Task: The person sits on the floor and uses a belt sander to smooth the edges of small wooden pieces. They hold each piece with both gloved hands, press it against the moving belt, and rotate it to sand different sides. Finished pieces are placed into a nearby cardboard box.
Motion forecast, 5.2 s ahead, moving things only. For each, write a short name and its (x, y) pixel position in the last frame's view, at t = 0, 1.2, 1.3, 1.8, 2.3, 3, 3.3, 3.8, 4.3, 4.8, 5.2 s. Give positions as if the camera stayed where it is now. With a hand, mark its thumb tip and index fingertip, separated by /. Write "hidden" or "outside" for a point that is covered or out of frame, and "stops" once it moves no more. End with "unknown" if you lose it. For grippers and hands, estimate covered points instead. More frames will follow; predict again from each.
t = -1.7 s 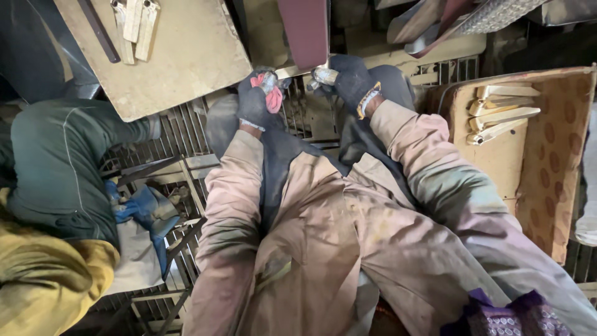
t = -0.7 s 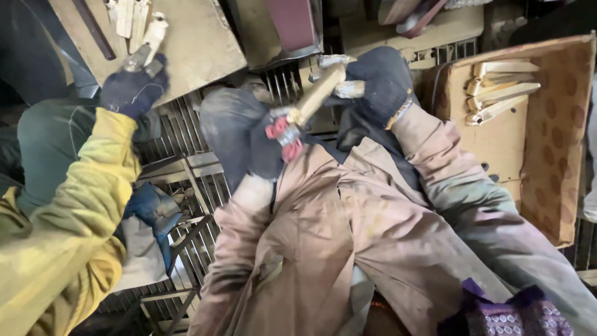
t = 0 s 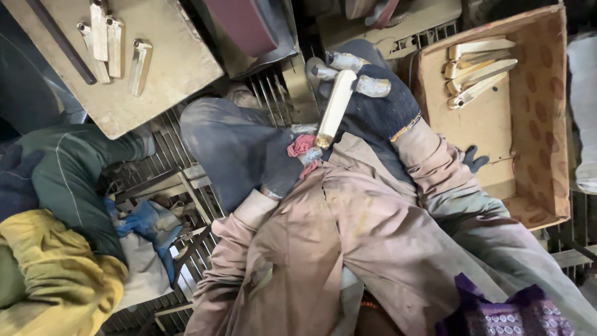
pale gold handle-shaped piece: (336, 107) (500, 98) stops
pale gold handle-shaped piece: (99, 31) (99, 31) (99, 31) (99, 31) (99, 31) (99, 31) (99, 31) (103, 64) (158, 131) (297, 144) (305, 122)
left hand: (318, 151)/(316, 144) (312, 141)/(322, 136) (312, 141)/(324, 136) (280, 137)/(286, 127) (154, 123)/(150, 110) (105, 72)/(97, 64) (104, 68)/(103, 64) (110, 88)/(113, 81) (155, 164)/(163, 158) (263, 154)/(263, 140) (234, 164)/(210, 148)
right hand: (359, 84)/(336, 71) (552, 74)/(562, 54) (541, 72)/(548, 54) (324, 105)/(315, 88) (308, 88)/(298, 82) (300, 70)/(292, 64) (299, 69)/(292, 62) (304, 75)/(297, 63) (311, 85)/(301, 80) (314, 125)/(299, 128) (330, 129)/(319, 111)

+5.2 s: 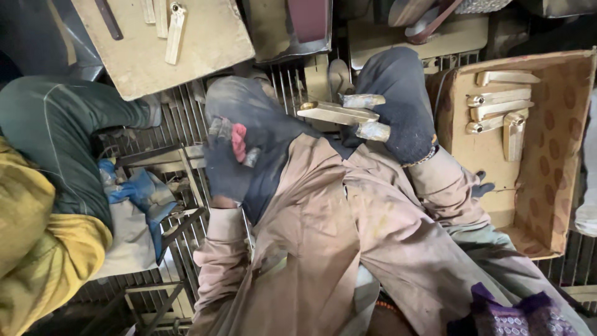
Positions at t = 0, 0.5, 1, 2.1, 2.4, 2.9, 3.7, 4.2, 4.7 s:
pale gold handle-shaped piece: (338, 114) (325, 128) (316, 113) (288, 49) (289, 48) (292, 45) (307, 41) (314, 39) (321, 91)
left hand: (251, 144)/(231, 123) (287, 128)/(278, 112) (278, 124)/(277, 118) (257, 59)/(261, 62) (261, 62)/(259, 57) (260, 52)/(260, 49) (273, 45)/(276, 41) (285, 54)/(282, 44) (287, 102)/(293, 101)
right hand: (359, 126)/(351, 106) (359, 110)/(334, 109) (341, 120)/(327, 100) (306, 42)/(305, 48) (307, 42)/(307, 48) (310, 38)/(311, 43) (324, 36)/(321, 36) (326, 46)/(324, 40) (342, 105)/(339, 85)

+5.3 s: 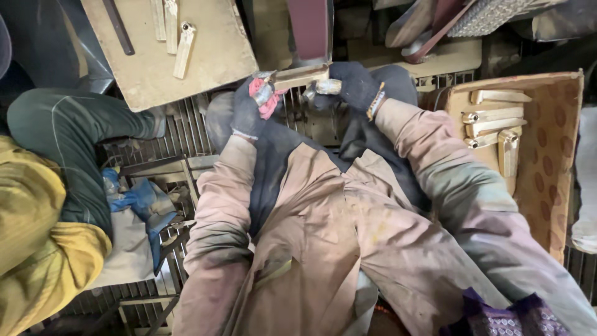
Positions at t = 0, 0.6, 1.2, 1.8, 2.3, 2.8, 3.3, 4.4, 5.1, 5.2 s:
pale gold handle-shaped piece: (298, 77) (293, 70) (296, 69) (295, 66) (296, 67) (300, 66) (303, 62) (309, 66) (327, 87) (323, 74)
left hand: (266, 85)/(268, 81) (263, 78)/(265, 72) (265, 76)/(268, 72) (267, 71)/(269, 68) (271, 74)/(272, 66) (275, 73)/(274, 66) (277, 71)/(275, 72) (277, 70)/(280, 71) (289, 100)/(295, 98) (293, 86)/(297, 89)
right hand: (320, 85)/(317, 77) (310, 68)/(311, 75) (312, 66)/(311, 71) (312, 62)/(310, 67) (315, 62)/(312, 65) (318, 63)/(317, 65) (321, 63)/(318, 64) (325, 64)/(322, 68) (351, 92)/(349, 88) (348, 79)/(345, 76)

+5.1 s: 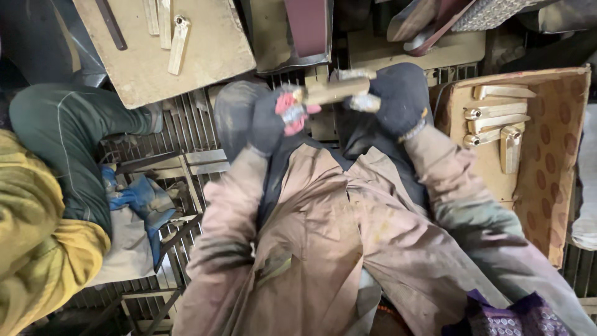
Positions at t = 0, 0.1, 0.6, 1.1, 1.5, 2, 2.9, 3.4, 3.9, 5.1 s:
pale gold handle-shaped piece: (334, 91) (330, 78) (329, 65) (327, 65) (324, 66) (322, 69) (314, 71) (339, 133) (348, 142) (293, 67)
left hand: (296, 105)/(301, 102) (299, 91)/(303, 93) (304, 75)/(304, 75) (302, 82)/(303, 68) (302, 77)/(301, 73) (294, 86)/(293, 76) (293, 86)/(289, 76) (317, 160)/(312, 149) (326, 175)/(320, 161) (261, 83)/(261, 78)
right hand: (359, 97)/(357, 93) (355, 84)/(353, 80) (347, 64)/(344, 63) (345, 58)/(341, 58) (342, 58)/(338, 58) (339, 62)/(335, 57) (334, 63)/(330, 64) (364, 134)/(350, 109) (376, 144)/(362, 112) (313, 66)/(311, 67)

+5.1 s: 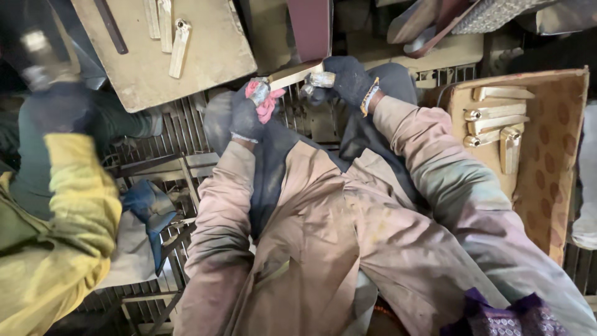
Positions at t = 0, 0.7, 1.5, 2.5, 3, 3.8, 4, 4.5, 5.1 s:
pale gold handle-shaped piece: (294, 76) (296, 76) (349, 130) (499, 150) (500, 143) (501, 134) stops
pale gold handle-shaped piece: (179, 49) (179, 49) (179, 49) (179, 49) (179, 49) (179, 49) (179, 49) (163, 57) (187, 82)
left hand: (262, 93)/(261, 87) (262, 82)/(265, 80) (320, 160)/(325, 157) (352, 167)/(357, 166) (354, 166)/(359, 161) (301, 142)/(311, 134) (232, 117)/(241, 108) (159, 82)/(150, 74) (174, 100)/(174, 96)
right hand: (314, 79)/(312, 79) (313, 73)/(312, 77) (380, 124)/(363, 99) (568, 147)/(560, 126) (556, 142)/(552, 129) (378, 95)/(383, 81) (359, 86)/(367, 80) (345, 84)/(343, 73) (357, 77)/(353, 63)

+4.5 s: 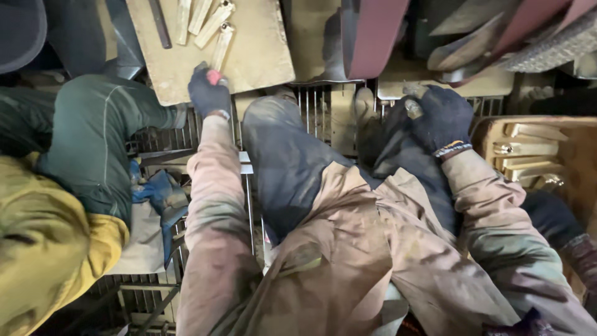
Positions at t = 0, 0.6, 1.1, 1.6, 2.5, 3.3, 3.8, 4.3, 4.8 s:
pale gold handle-shaped piece: (221, 50) (238, 76) (255, 116) (383, 156) (369, 140) (350, 81) (350, 79) (358, 77) (368, 76)
left hand: (215, 74)/(208, 66) (225, 93)/(225, 89) (225, 150)/(234, 144) (327, 157)/(336, 150) (328, 146)/(327, 138) (323, 82)/(321, 82) (319, 75)/(317, 82) (326, 75)/(325, 79) (332, 75)/(332, 75)
right hand: (409, 104)/(409, 92) (425, 99)/(424, 85) (414, 115)/(412, 99) (409, 180)/(394, 150) (403, 162)/(396, 146) (377, 82)/(373, 87) (377, 80)/(374, 84) (383, 79)/(380, 84) (395, 78)/(391, 78)

